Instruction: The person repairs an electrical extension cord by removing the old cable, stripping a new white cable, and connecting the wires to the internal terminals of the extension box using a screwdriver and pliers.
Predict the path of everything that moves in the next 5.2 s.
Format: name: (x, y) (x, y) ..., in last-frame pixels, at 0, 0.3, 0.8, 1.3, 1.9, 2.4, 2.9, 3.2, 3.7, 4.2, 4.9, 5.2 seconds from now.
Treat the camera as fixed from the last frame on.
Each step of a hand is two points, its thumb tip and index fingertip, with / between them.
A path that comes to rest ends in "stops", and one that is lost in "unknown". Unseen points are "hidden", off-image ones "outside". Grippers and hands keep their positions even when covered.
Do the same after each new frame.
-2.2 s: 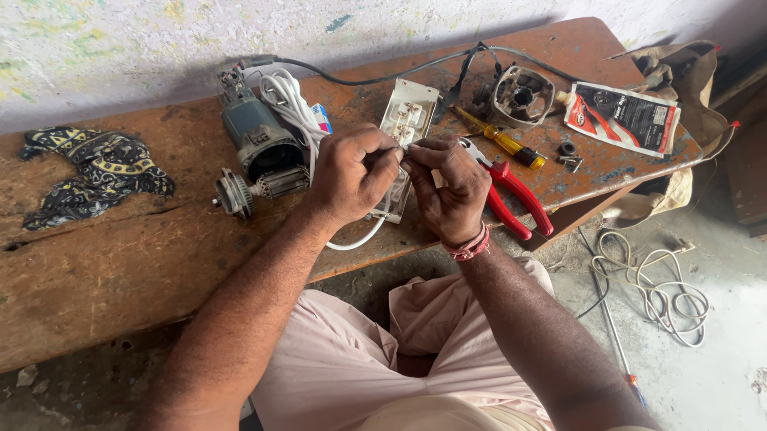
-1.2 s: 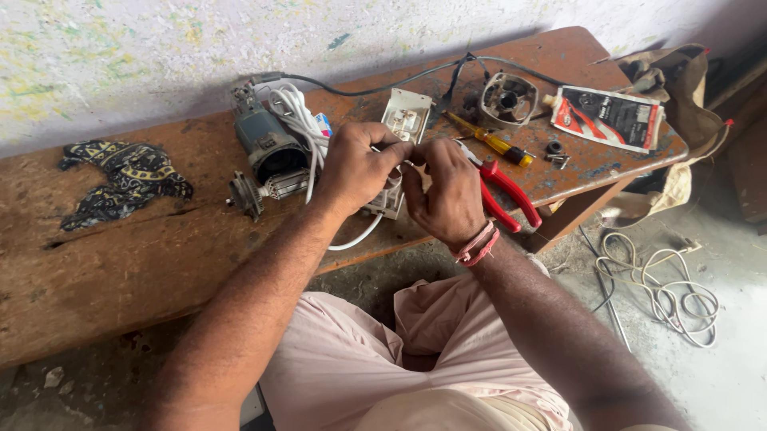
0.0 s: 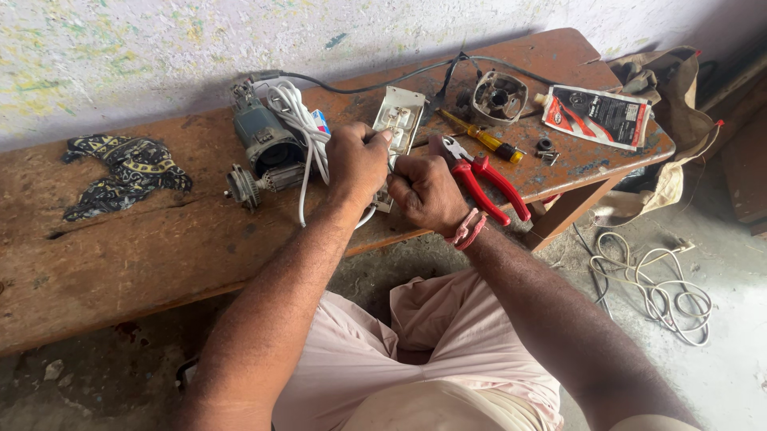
red-handled cutting pliers: (478, 175) (478, 175) (478, 175) (478, 175) (478, 175) (478, 175) (478, 175) (478, 175) (472, 174) (486, 154) (430, 175) (432, 178)
white electrical cable: (363, 220) (357, 230) (352, 230) (358, 224) (362, 220) (364, 222) (363, 224) (363, 224) (350, 234) stops
left hand: (388, 133)/(385, 146) (392, 135)/(381, 150) (396, 138)/(392, 145) (386, 139)/(383, 147) (390, 139)/(384, 148) (388, 141)/(384, 151) (384, 144)/(382, 153) (383, 144)/(382, 155) (386, 151)/(378, 159) (382, 156)/(376, 164) (384, 160)/(383, 163) (389, 162)/(384, 166)
right hand: (396, 180)/(401, 188) (393, 181)/(405, 183) (390, 155)/(395, 149) (390, 158)/(387, 155) (400, 179)/(400, 182) (399, 194)/(403, 196) (396, 212)/(401, 212) (395, 215)/(402, 214) (469, 204)/(494, 182) (479, 190)/(473, 185) (460, 200)/(436, 180) (459, 198)/(440, 180)

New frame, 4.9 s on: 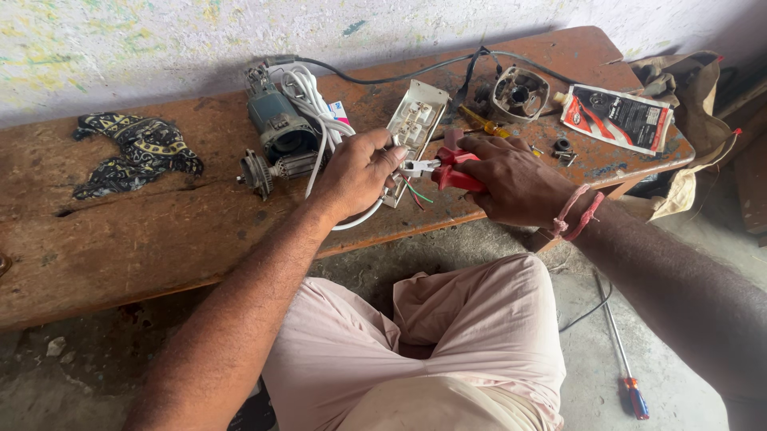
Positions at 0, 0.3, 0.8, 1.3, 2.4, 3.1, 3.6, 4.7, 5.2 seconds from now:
red-handled cutting pliers: (448, 169) (450, 171) (453, 178) (450, 175) (488, 132) (479, 140) stops
white electrical cable: (358, 221) (361, 221) (362, 222) (364, 223) (397, 192) (372, 207) (370, 205) (364, 213) (360, 212)
short white piece of cable sheath: hidden hidden hidden (384, 123) (222, 132) stops
left hand: (404, 151)/(402, 154) (409, 153)/(403, 157) (410, 154)/(403, 158) (394, 131)/(387, 147) (393, 173)/(394, 168) (367, 218)/(361, 211) (368, 219)/(359, 213) (358, 226)/(353, 223) (351, 212)/(352, 203)
right hand: (478, 196)/(454, 174) (477, 193)/(458, 174) (461, 207)/(462, 176) (458, 199)/(466, 173) (478, 166)/(496, 143) (475, 169)/(488, 150) (449, 188)/(463, 165) (411, 166)/(414, 154) (406, 157)/(406, 145)

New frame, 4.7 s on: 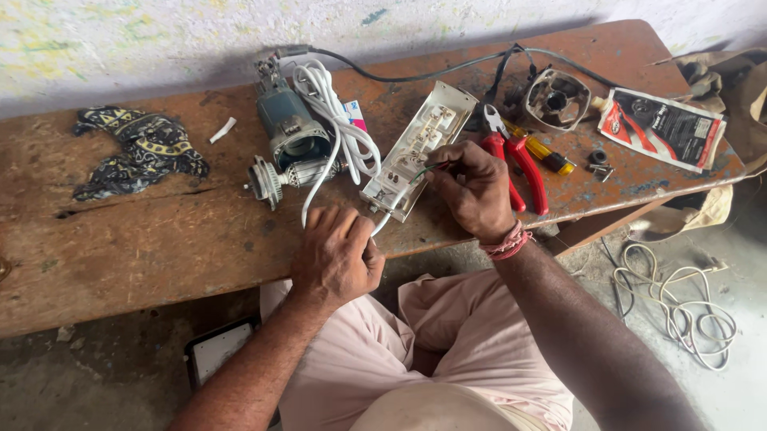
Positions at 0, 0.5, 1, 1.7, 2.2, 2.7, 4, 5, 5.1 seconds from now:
white electrical cable: (378, 227) (373, 228) (357, 239) (348, 239) (348, 243) (348, 241) (353, 238) stops
left hand: (369, 241)/(364, 238) (364, 228)/(365, 218) (405, 154)/(423, 134) (405, 169)/(422, 139) (403, 164)/(417, 137) (403, 162)/(413, 136) (411, 173)/(413, 160) (418, 170)/(417, 161) (418, 169)/(416, 161)
right hand: (432, 176)/(436, 163) (427, 167)/(428, 154) (428, 168)/(429, 155) (421, 174)/(422, 165) (419, 176)/(422, 166) (423, 183)/(425, 179) (434, 178)/(435, 174) (433, 173)/(433, 161) (431, 171)/(432, 159)

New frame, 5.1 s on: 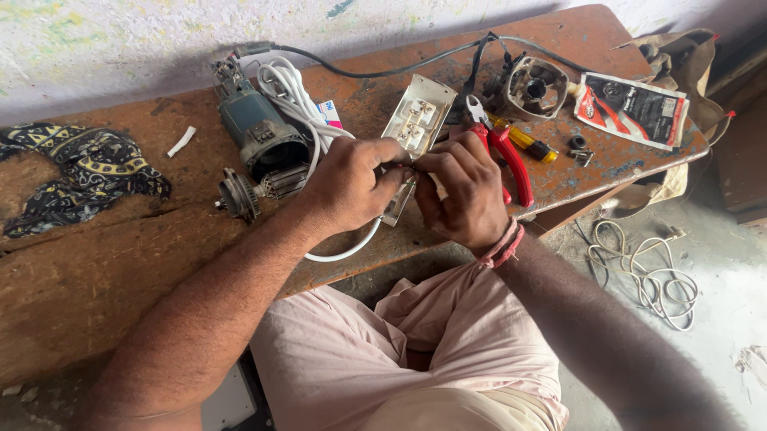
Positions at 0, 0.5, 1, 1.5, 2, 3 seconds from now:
right hand: (420, 175)/(421, 163) (405, 183)/(414, 162) (412, 180)/(414, 164) (441, 176)/(447, 152) (422, 169)/(425, 160) (439, 158)/(441, 148)

